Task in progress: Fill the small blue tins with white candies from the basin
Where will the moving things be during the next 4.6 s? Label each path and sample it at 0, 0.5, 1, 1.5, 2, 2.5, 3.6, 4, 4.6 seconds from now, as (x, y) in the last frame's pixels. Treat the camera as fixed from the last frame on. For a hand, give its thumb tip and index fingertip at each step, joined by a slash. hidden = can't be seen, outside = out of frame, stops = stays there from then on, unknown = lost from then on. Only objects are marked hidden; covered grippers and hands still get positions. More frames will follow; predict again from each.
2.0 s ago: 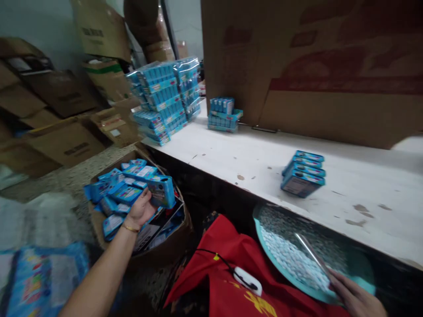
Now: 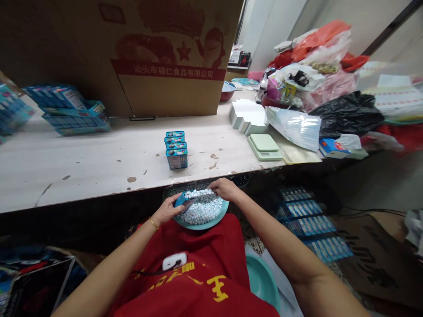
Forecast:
metal scoop: (200, 195) (196, 194) (204, 187) (202, 202) (203, 190) (194, 190) (200, 192) (190, 194) (205, 202)
small blue tin: (180, 201) (184, 202) (182, 198) (189, 200) (182, 197) (181, 199) (178, 197) stops
left hand: (185, 207)/(187, 195) (188, 207)/(190, 195) (181, 202)/(181, 192) (185, 197)/(186, 192) (181, 203)/(181, 192) (184, 203)/(184, 192) (178, 204)/(177, 193) (182, 205)/(182, 194) (173, 205)/(172, 195)
right hand: (214, 189)/(207, 191) (205, 186)/(203, 183) (219, 187)/(216, 188) (206, 201)/(202, 201) (215, 191)/(210, 190) (209, 186)/(207, 187) (212, 192)/(207, 192) (205, 190)/(201, 192) (215, 201)/(210, 202)

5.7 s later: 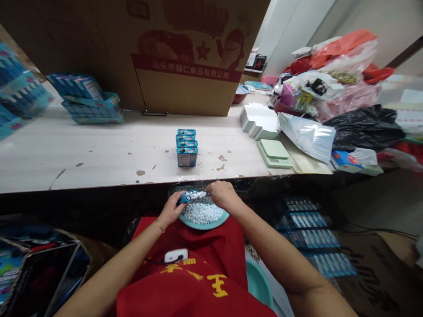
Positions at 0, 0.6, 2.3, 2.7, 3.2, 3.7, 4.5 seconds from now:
metal scoop: (197, 195) (197, 193) hidden (209, 210) (207, 202) (205, 195) (198, 195)
small blue tin: (183, 198) (181, 200) (188, 159) stops
small blue tin: hidden hidden outside (131, 262) (149, 228) (180, 201) (186, 199)
left hand: (186, 203)/(187, 192) (183, 204)/(185, 193) outside (124, 263)/(135, 249) (144, 238)/(148, 219) (178, 208)/(175, 196) (191, 202)/(188, 192)

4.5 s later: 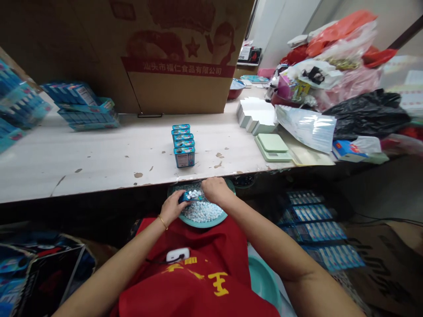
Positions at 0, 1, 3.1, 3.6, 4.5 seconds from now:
metal scoop: (196, 194) hidden hidden (203, 189) (207, 200)
small blue tin: (184, 198) (193, 204) (184, 198) (184, 193) (182, 195)
left hand: (190, 202)/(187, 192) (188, 195)/(186, 194) (182, 200)/(181, 193) (188, 198)/(187, 189) (178, 199)/(176, 191)
right hand: (207, 188)/(206, 187) (207, 203)/(203, 205) unknown

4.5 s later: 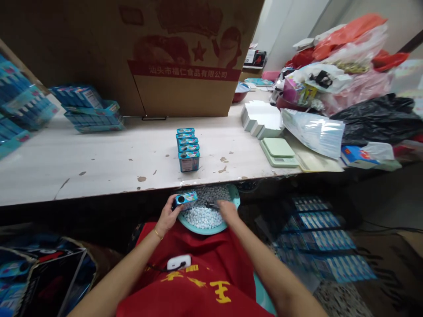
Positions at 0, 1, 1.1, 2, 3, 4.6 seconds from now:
metal scoop: (211, 205) (201, 197) (199, 197) (185, 138) (219, 107) (196, 209)
small blue tin: (189, 162) (189, 162) (189, 162) (189, 162) (231, 125) hidden
small blue tin: (186, 200) (186, 201) (186, 202) hidden (233, 124) hidden
row of small blue tins: (187, 143) (187, 143) (187, 143) (187, 143) (227, 115) (227, 120)
left hand: (182, 205)/(180, 196) (190, 204)/(189, 195) (190, 205)/(189, 195) unknown
right hand: (223, 205)/(219, 206) (217, 195)/(213, 196) (214, 194)/(211, 195) (191, 146)/(196, 143) (228, 110)/(226, 108) (200, 225)/(202, 219)

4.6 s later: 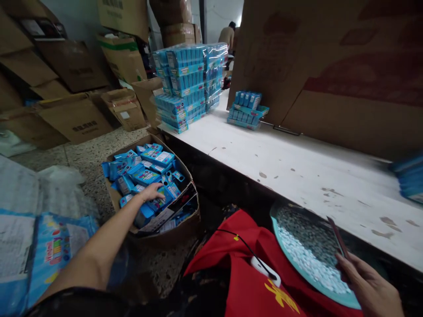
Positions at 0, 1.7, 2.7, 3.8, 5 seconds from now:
metal scoop: (338, 240) (345, 238) (340, 264) (331, 258) (326, 263)
small blue tin: (159, 197) (328, 247) (297, 223) (318, 223) (277, 165)
left hand: (166, 196)/(166, 188) (326, 241)/(318, 233) (293, 215)/(292, 217) (301, 226)/(308, 218) (220, 179)/(216, 169)
right hand: (339, 259)/(340, 255) (331, 258)/(333, 244) (356, 281)/(350, 270) (342, 272)/(338, 263) (335, 278)/(326, 267)

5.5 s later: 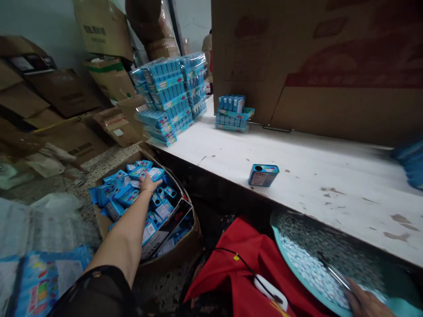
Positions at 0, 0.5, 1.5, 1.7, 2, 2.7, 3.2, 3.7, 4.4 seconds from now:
metal scoop: (336, 274) (334, 272) (333, 269) (332, 269) (333, 268) (332, 267) (333, 268) (336, 268) (323, 252)
small blue tin: (154, 174) (183, 183) (272, 208) (275, 185) (278, 178) (283, 176) (325, 292) (298, 303) (309, 222)
left hand: (162, 178)/(150, 172) (174, 187)/(187, 180) (260, 209)/(256, 196) (268, 191)/(261, 178) (270, 184)/(267, 173) (276, 183)/(270, 173) (287, 268)/(306, 291) (258, 299)/(280, 284) (284, 214)/(280, 203)

